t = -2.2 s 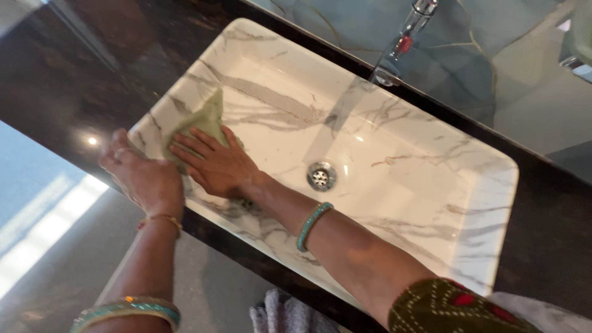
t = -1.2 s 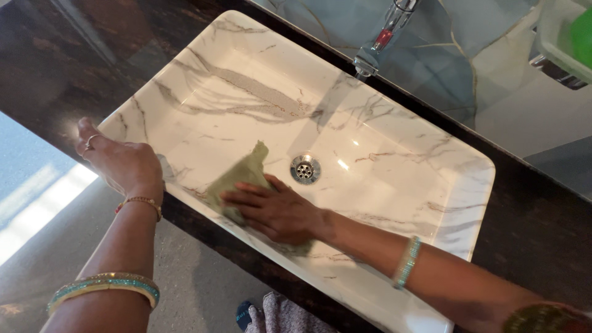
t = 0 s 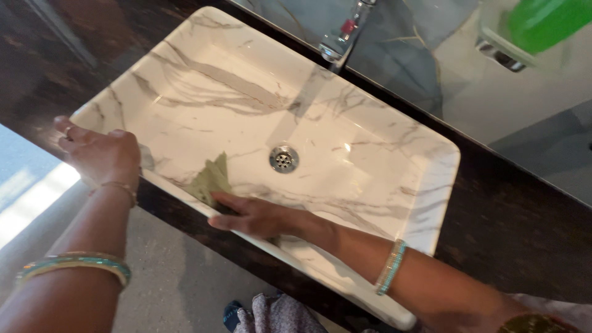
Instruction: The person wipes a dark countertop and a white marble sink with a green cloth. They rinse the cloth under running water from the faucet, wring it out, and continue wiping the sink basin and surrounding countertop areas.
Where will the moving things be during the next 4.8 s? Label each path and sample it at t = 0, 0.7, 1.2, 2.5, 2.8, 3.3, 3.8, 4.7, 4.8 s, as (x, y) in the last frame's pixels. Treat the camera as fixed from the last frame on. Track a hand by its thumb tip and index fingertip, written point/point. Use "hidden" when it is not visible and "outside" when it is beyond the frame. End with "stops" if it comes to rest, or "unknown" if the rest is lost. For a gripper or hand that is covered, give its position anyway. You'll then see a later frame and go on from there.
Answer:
green cloth: (212, 185) (218, 201) (212, 176) (275, 213) (272, 212) (322, 258) (379, 276) (464, 287) (426, 318)
left hand: (114, 137)/(54, 122) (151, 162)/(127, 165) (144, 161)/(125, 172) (221, 210)/(185, 212) (221, 206)/(192, 208) (211, 206)/(175, 209) (264, 214)/(252, 205) (432, 279)/(399, 283) (414, 266)/(374, 287)
right hand: (214, 222)/(214, 197) (194, 158)/(187, 175) (191, 188)/(180, 179) (265, 262)/(247, 216) (261, 258)/(242, 215) (325, 313)/(315, 271) (370, 320)/(361, 303) (540, 258)/(513, 268) (501, 286)/(474, 291)

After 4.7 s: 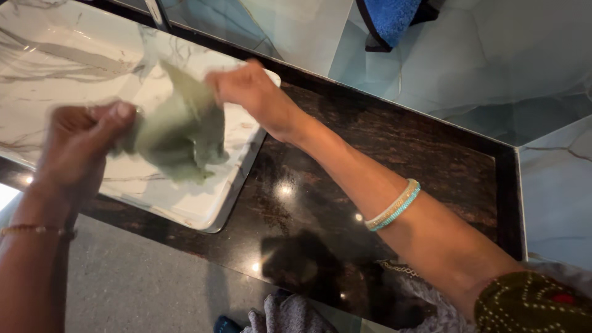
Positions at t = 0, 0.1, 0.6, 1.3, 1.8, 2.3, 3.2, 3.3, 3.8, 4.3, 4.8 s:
green cloth: (180, 130) (202, 180) (217, 166) (231, 134) (231, 145) (221, 164) (234, 132) (233, 136) (214, 173) (215, 142) (220, 118)
left hand: (128, 114)/(145, 141) (176, 137)/(179, 174) (246, 180)/(241, 152) (269, 138)/(265, 136) (259, 163)/(252, 137) (249, 183)/(244, 157) (265, 148)/(258, 130) (259, 158)/(255, 127) (244, 200)/(230, 172) (249, 150)/(245, 131) (255, 136)/(246, 114)
right hand: (217, 94)/(224, 114) (238, 138)/(234, 152) (232, 124)/(237, 130) (237, 95)/(230, 96) (237, 98)/(236, 99) (239, 98)/(240, 104) (237, 90)/(235, 91) (236, 89)/(234, 92) (230, 94)/(236, 99) (232, 96)/(238, 101) (234, 100)/(239, 104)

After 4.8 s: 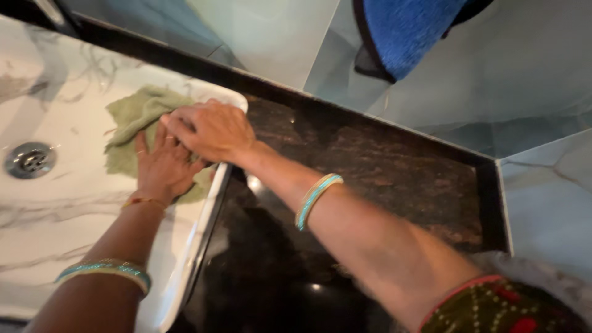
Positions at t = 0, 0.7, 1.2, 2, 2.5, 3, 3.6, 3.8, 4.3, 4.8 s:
green cloth: (153, 139) (145, 183) (131, 125) (43, 187) (122, 190) (74, 120) outside outside outside (38, 237)
left hand: (207, 158)/(192, 127) (190, 227)/(199, 182) (181, 147)/(171, 112) (124, 157)/(65, 143) (197, 200)/(168, 162) (138, 157)/(120, 106) (6, 113)/outside outside outside (131, 223)/(97, 195)
right hand: (165, 125)/(177, 125) (164, 126)/(176, 124) (170, 125)/(177, 119) (169, 107)/(182, 112) (157, 129)/(167, 111) (38, 141)/(43, 112) outside outside outside (23, 190)/(46, 166)

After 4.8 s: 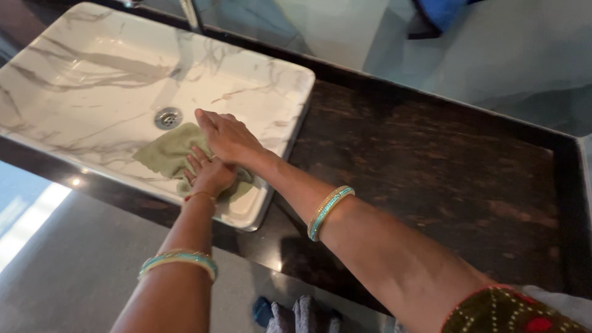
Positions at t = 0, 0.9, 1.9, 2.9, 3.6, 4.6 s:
green cloth: (188, 162) (352, 97) (308, 216) (325, 162) (326, 158) (337, 104)
left hand: (236, 161)/(217, 144) (283, 98)/(315, 89) (297, 171)/(305, 136) (287, 150)/(282, 127) (289, 153)/(298, 117) (309, 110)/(320, 79)
right hand: (199, 114)/(202, 112) (330, 109)/(329, 102) (283, 230)/(284, 200) (304, 169)/(307, 142) (309, 167)/(309, 138) (319, 109)/(321, 87)

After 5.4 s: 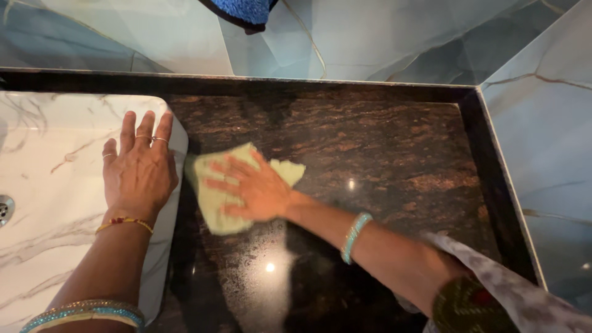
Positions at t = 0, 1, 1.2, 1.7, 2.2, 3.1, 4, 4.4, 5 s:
green cloth: (236, 188) (222, 244) (224, 223) (224, 184) (258, 262) (226, 244) outside outside outside
left hand: (167, 153)/(165, 114) (165, 156)/(172, 117) (166, 163)/(174, 126) (171, 196)/(178, 150) (185, 212)/(188, 169) (171, 313)/(159, 279) outside outside outside
right hand: (222, 211)/(206, 181) (201, 272)/(193, 235) (205, 250)/(196, 213) (203, 204)/(199, 171) (236, 282)/(232, 242) (198, 266)/(201, 223) outside outside outside

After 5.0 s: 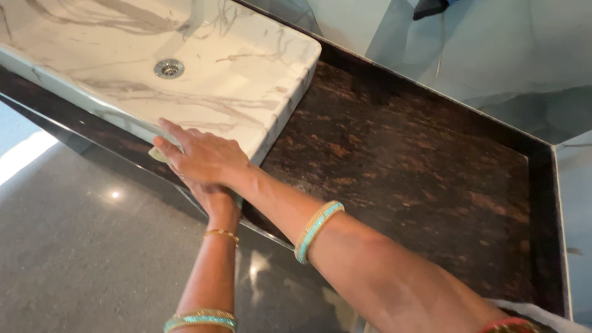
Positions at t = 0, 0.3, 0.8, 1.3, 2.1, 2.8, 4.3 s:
green cloth: (162, 155) (133, 135) (139, 142) (145, 148) (115, 137) (42, 92) (44, 94)
left hand: (202, 155)/(178, 149) (167, 131)/(130, 128) (235, 179)/(198, 162) (162, 139)/(126, 127) (132, 131)/(85, 122) (45, 92)/(16, 76) (89, 113)/(70, 98)
right hand: (156, 144)/(163, 119) (153, 147)/(163, 118) (151, 137)/(158, 112) (154, 140)/(161, 110) (101, 111)/(87, 78) (67, 75)/(75, 66) (68, 69)/(85, 74)

